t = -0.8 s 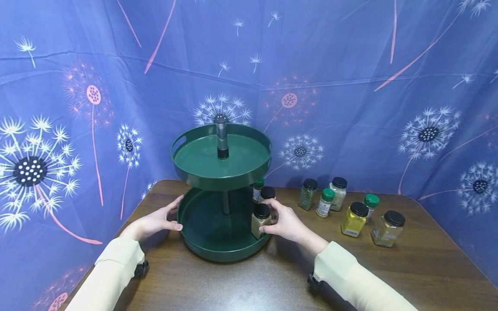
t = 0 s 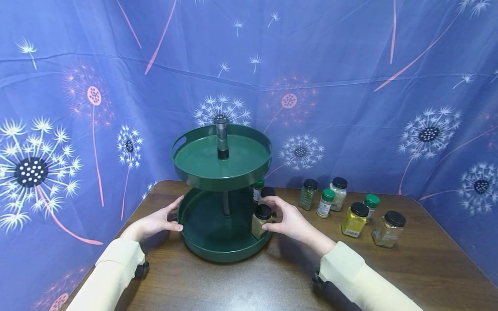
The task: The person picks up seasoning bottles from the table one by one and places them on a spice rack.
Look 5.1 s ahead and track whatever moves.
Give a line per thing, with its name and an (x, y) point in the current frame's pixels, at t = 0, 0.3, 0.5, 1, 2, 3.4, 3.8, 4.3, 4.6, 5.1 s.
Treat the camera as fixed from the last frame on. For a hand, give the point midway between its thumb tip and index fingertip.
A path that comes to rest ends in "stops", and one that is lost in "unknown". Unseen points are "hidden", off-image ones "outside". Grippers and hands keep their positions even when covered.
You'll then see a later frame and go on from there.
right hand: (267, 214) (277, 209) (284, 208) (286, 213) (275, 225) (277, 217) (278, 215) (278, 211) (278, 210) (279, 218)

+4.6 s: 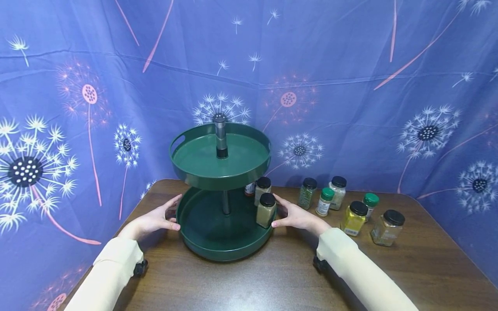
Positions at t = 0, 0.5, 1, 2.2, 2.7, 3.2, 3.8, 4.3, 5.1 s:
right hand: (277, 210) (278, 217) (274, 223) (278, 214) (277, 218) (273, 225) (274, 221) (275, 216) (276, 210)

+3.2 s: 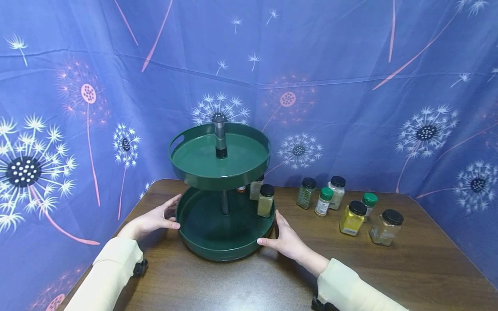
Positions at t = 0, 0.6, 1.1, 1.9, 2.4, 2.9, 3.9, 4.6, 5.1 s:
right hand: (272, 225) (273, 221) (274, 216) (276, 210) (275, 207) (277, 207) (298, 207) (348, 195) (379, 199)

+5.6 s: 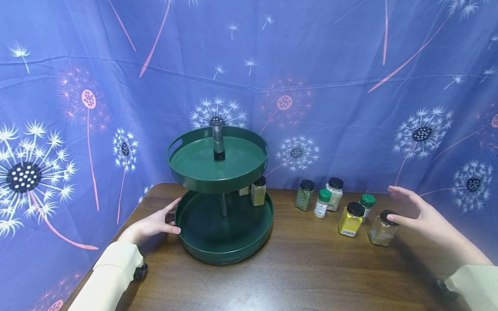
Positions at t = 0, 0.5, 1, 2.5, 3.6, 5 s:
black-lidded jar of brown seasoning: (383, 228) (383, 228) (383, 228) (384, 226) (380, 191) (322, 173)
right hand: (397, 203) (400, 210) (394, 219) (393, 221) (390, 185) (328, 164)

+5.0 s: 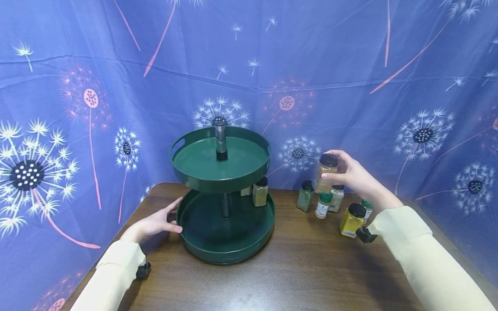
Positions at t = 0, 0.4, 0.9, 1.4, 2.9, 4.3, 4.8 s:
black-lidded jar of brown seasoning: (326, 174) (308, 175) (287, 178) (272, 187) (266, 202) stops
right hand: (330, 165) (311, 166) (291, 170) (275, 179) (269, 197) (300, 184) (329, 180)

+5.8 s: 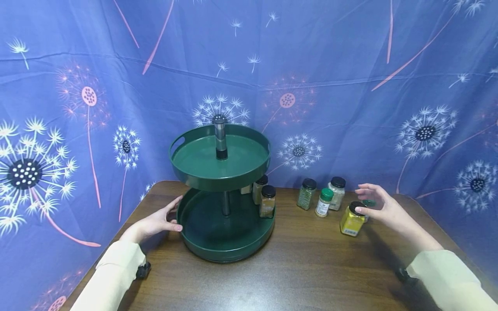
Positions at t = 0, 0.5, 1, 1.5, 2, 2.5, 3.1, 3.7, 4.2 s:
black-lidded jar of yellow seasoning: (353, 219) (353, 219) (354, 219) (353, 219) (351, 214) (345, 203) (328, 193) (309, 189) (293, 190)
right hand: (364, 199) (362, 208) (361, 214) (361, 214) (358, 210) (352, 198) (336, 187) (317, 182) (300, 182)

